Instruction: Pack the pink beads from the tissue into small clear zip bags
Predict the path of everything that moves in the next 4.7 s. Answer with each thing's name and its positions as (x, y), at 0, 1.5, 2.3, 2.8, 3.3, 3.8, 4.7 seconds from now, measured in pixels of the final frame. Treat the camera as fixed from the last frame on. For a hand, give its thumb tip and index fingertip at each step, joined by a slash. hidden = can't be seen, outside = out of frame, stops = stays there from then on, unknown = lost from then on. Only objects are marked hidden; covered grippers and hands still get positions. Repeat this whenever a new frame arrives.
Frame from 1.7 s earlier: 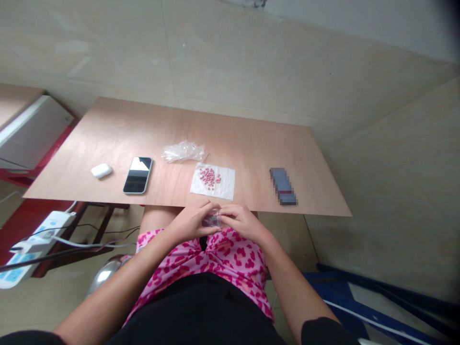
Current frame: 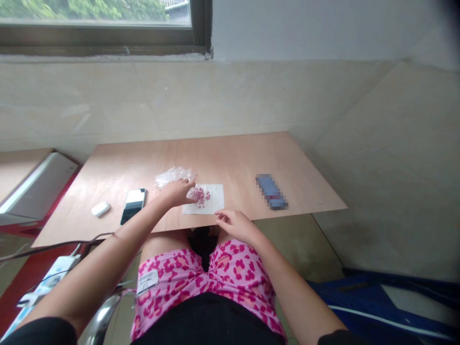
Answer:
small clear zip bag: (193, 193) hidden (188, 187) (172, 175) (159, 173) hidden hidden
left hand: (195, 201)/(195, 188) (192, 199)/(197, 188) (195, 192)/(194, 180) (167, 162)/(179, 166) (163, 171)/(160, 167) (176, 173)/(169, 165) (156, 163)/(160, 165)
right hand: (218, 221)/(213, 215) (240, 180)/(236, 174) (224, 158)/(223, 160) (223, 155)/(220, 152) (216, 164)/(213, 165) (215, 182)/(213, 183) (210, 189)/(205, 188)

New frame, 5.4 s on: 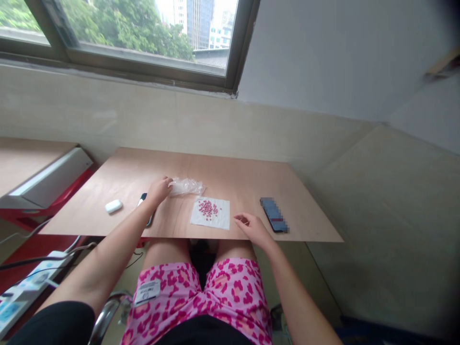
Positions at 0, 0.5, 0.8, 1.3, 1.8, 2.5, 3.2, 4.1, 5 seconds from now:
left hand: (172, 186)/(175, 183) (176, 184)/(171, 176) (176, 183)/(168, 172) (170, 182)/(169, 178) (170, 184)/(171, 183) (180, 198)/(183, 197) (214, 241)/(220, 230) (214, 234)/(216, 246) (229, 291)/(227, 244)
right hand: (236, 220)/(233, 220) (243, 225)/(240, 224) (243, 225)/(240, 223) (244, 225)/(241, 223) (243, 225)/(240, 224) (245, 223)/(239, 223) (234, 226)/(212, 224) (225, 235)/(196, 234) (202, 261)/(200, 239)

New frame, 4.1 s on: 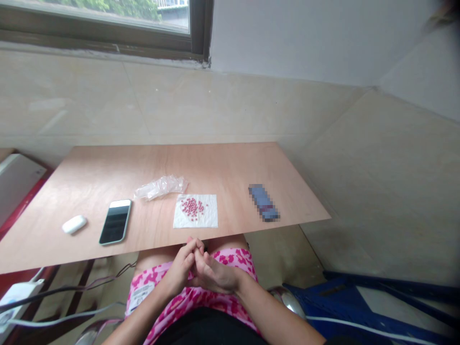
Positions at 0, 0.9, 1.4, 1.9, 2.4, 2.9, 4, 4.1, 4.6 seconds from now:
left hand: (192, 252)/(200, 257) (218, 306)/(214, 250) (211, 284)/(211, 247) (207, 276)/(213, 247) (205, 279)/(212, 249) (204, 286)/(210, 254) (188, 239)/(188, 221) (175, 217)/(172, 202) (156, 196)/(154, 184)
right hand: (206, 252)/(174, 249) (183, 284)/(182, 250) (183, 289)/(183, 248) (183, 286)/(182, 249) (182, 287)/(180, 250) (182, 286)/(181, 250) (203, 257)/(196, 232) (207, 247)/(202, 228) (202, 254)/(200, 238)

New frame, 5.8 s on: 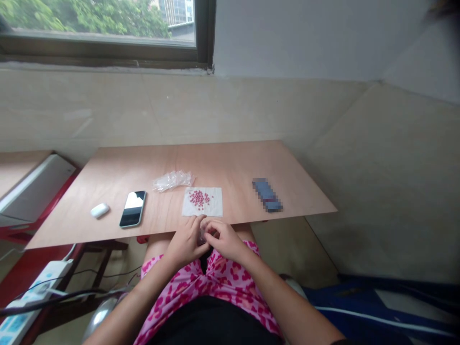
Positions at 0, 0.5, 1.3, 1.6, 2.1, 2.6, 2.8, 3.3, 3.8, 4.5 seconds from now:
small clear zip bag: (202, 234) (201, 225) (202, 232) (198, 230) (189, 218) (186, 213) (186, 211) (185, 213) (185, 210) (189, 215)
left hand: (208, 239)/(209, 219) (206, 230)/(203, 215) (204, 239)/(208, 221) (202, 235)/(205, 223) (196, 222)/(194, 212) (194, 215)/(190, 203) (193, 214)/(189, 203) (191, 213)/(187, 201) (191, 213)/(187, 200) (197, 219)/(195, 203)
right hand: (206, 234)/(207, 238) (206, 224)/(206, 225) (197, 237)/(200, 239) (197, 237)/(197, 231) (213, 199)/(210, 197) (201, 198)/(200, 199) (204, 196)/(202, 197) (223, 234)/(222, 236) (204, 240)/(203, 241) (195, 211)/(194, 209)

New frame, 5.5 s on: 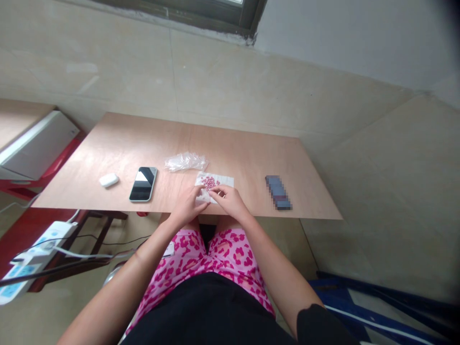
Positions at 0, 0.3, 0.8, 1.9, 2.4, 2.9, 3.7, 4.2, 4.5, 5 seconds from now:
small clear zip bag: (203, 196) (202, 197) (203, 196) (209, 189) (206, 188) (198, 192) (199, 194) (194, 191) stops
left hand: (208, 203)/(207, 189) (207, 202)/(205, 188) (207, 202)/(205, 188) (199, 188)/(201, 191) (199, 189)/(194, 178) (205, 196)/(201, 184) (206, 200)/(203, 185) (193, 181)/(199, 182) (184, 175)/(200, 180) (188, 178)/(204, 183)

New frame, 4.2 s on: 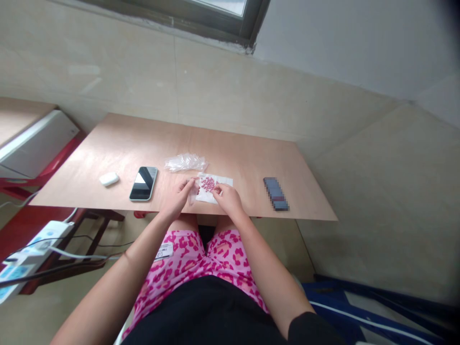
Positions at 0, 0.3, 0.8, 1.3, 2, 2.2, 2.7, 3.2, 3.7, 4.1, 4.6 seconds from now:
left hand: (194, 179)/(199, 181) (185, 173)/(200, 179) (189, 176)/(204, 182) (193, 178)/(207, 185) (182, 172)/(205, 182) (184, 173)/(205, 183) (182, 173)/(203, 186) (192, 179)/(208, 195) (193, 179)/(206, 192) (188, 176)/(203, 189) (185, 173)/(200, 185)
right hand: (214, 191)/(213, 192) (214, 193)/(213, 193) (213, 181)/(212, 183) (214, 177)/(212, 178) (215, 192)/(213, 190) (215, 191)/(213, 192) (218, 190)/(216, 191) (214, 176)/(213, 178) (210, 182)/(208, 181) (217, 189)/(216, 188) (220, 192)/(217, 188)

